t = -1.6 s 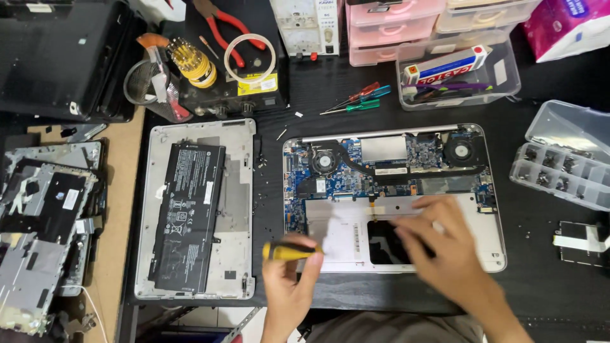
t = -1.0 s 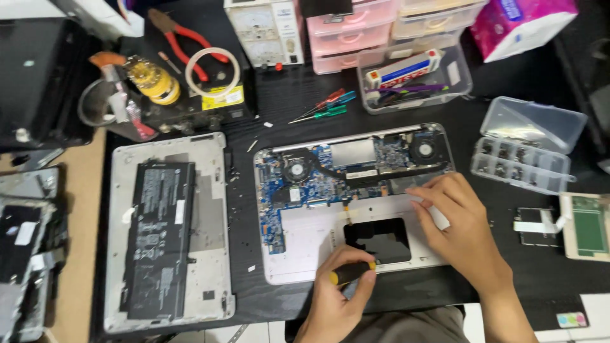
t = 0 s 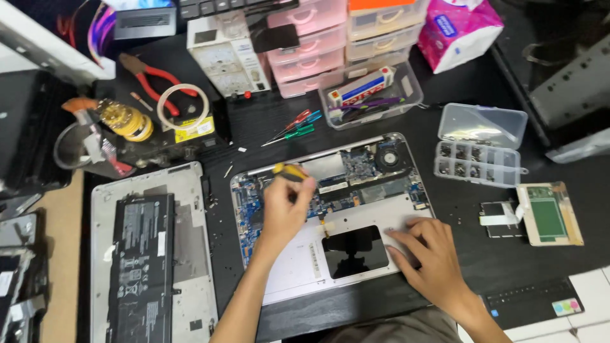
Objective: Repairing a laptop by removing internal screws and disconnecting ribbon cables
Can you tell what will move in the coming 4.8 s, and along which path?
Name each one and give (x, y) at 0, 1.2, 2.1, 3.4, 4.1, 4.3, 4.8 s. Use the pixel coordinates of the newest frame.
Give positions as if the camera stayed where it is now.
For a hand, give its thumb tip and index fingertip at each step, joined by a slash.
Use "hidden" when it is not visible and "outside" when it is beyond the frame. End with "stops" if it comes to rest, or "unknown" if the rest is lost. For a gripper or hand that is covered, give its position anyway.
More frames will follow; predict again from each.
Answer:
yellow and black screwdriver: (295, 174) (395, 154) (399, 155) (418, 174) (407, 174) (410, 172) (423, 169)
left hand: (309, 180)/(299, 194) (410, 161)/(407, 162) (412, 164)/(396, 173) (428, 182)/(408, 183) (428, 178)/(402, 176) (423, 180)/(423, 166) (422, 177)/(421, 171)
right hand: (389, 248)/(387, 233) (396, 242)/(393, 232) (400, 247)/(397, 237) (419, 169)/(421, 161) (422, 165)/(409, 158) (424, 163)/(408, 156) (429, 164)/(417, 152)

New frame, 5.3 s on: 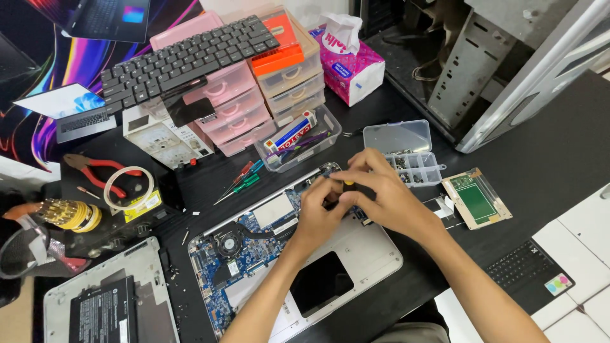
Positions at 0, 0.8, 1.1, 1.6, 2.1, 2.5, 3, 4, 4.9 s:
yellow and black screwdriver: (347, 188) (346, 191) (347, 186) (343, 189) (343, 190) (342, 192) (335, 183) (326, 179) (341, 295)
left hand: (353, 193)/(343, 197) (352, 195)/(342, 198) (353, 195)/(350, 195) (351, 194)/(344, 197) (357, 197)/(345, 194) (361, 202)/(348, 190) (349, 189)/(340, 192) (341, 183)/(339, 180) (326, 291)/(340, 286)
right hand: (340, 194)/(335, 177) (339, 197)/(335, 179) (346, 184)/(334, 173) (337, 194)/(332, 179) (339, 193)/(332, 179) (337, 195)/(330, 180) (349, 186)/(345, 169) (350, 206)/(351, 206) (350, 276)/(340, 289)

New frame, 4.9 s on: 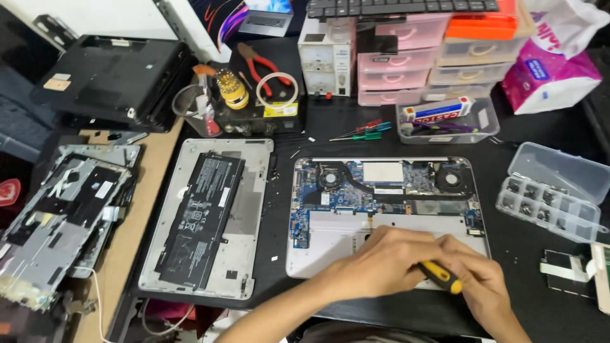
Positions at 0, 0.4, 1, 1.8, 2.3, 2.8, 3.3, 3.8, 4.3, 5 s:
yellow and black screwdriver: (436, 273) (377, 260) (270, 220) (352, 140) (462, 163) (469, 172) (479, 184) (474, 181) (452, 141) (459, 165)
left hand: (418, 262)/(442, 265) (399, 258)/(400, 259) (267, 228)/(272, 221) (365, 156)/(373, 139) (467, 168)/(468, 156) (477, 186)/(474, 172) (490, 199)/(490, 184) (486, 193)/(484, 176) (466, 153)/(462, 134) (464, 173)/(463, 157)
right hand: (450, 263)/(428, 270) (439, 282)/(417, 283) (402, 277)/(405, 277) (499, 225)/(500, 221) (492, 222)/(491, 221) (490, 221)/(488, 219) (488, 222)/(489, 220) (494, 220)/(494, 218) (468, 228)/(475, 211) (471, 228)/(482, 219)

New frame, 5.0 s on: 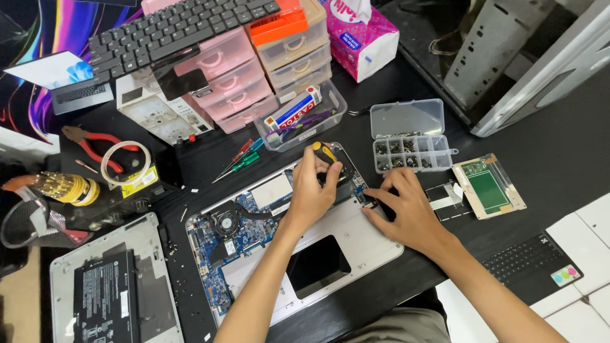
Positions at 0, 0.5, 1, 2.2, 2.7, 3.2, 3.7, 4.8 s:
yellow and black screwdriver: (328, 158) (327, 158) (346, 159) (319, 152) (332, 156) (331, 155) (326, 156) (337, 155)
left hand: (335, 164)/(328, 149) (331, 163)/(324, 153) (354, 168)/(343, 168) (332, 153)/(331, 149) (340, 158)/(342, 153) (339, 160)/(337, 165) (336, 159)/(336, 161) (351, 163)/(341, 159)
right hand: (364, 209)/(368, 196) (365, 208)/(367, 196) (364, 177)/(360, 159) (360, 199)/(358, 190) (364, 143)/(355, 133) (304, 81)/(304, 83) (296, 93)/(293, 95) (330, 158)/(331, 155)

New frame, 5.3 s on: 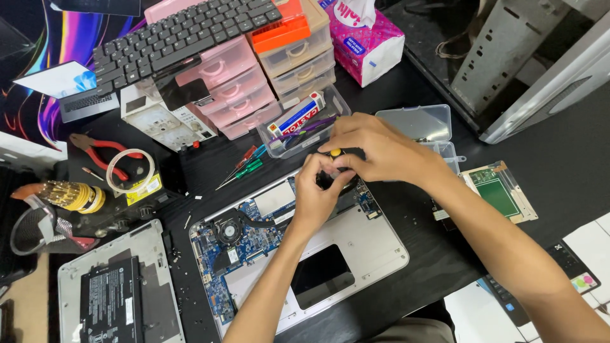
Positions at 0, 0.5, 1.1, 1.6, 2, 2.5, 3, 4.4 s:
right hand: (332, 164)/(330, 160) (330, 168)/(325, 161) (327, 170)/(329, 161) (328, 164)/(335, 158) (330, 166)/(334, 160) (329, 175)/(329, 170) (335, 168)/(342, 161) (332, 179)/(326, 150)

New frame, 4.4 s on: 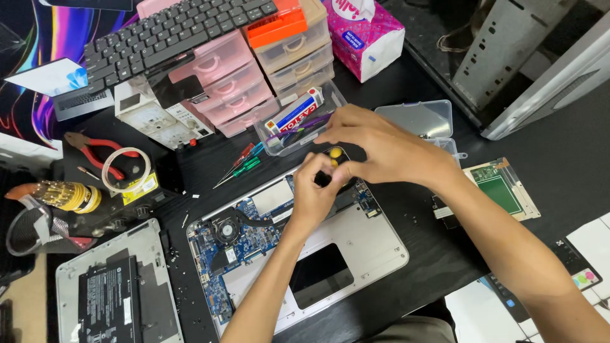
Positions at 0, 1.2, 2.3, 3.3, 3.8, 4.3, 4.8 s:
right hand: (331, 178)/(325, 148) (339, 165)/(352, 164) (332, 174)/(339, 170) (328, 179)/(328, 165) (333, 167)/(328, 163) (331, 182)/(323, 158) (329, 178)/(319, 164)

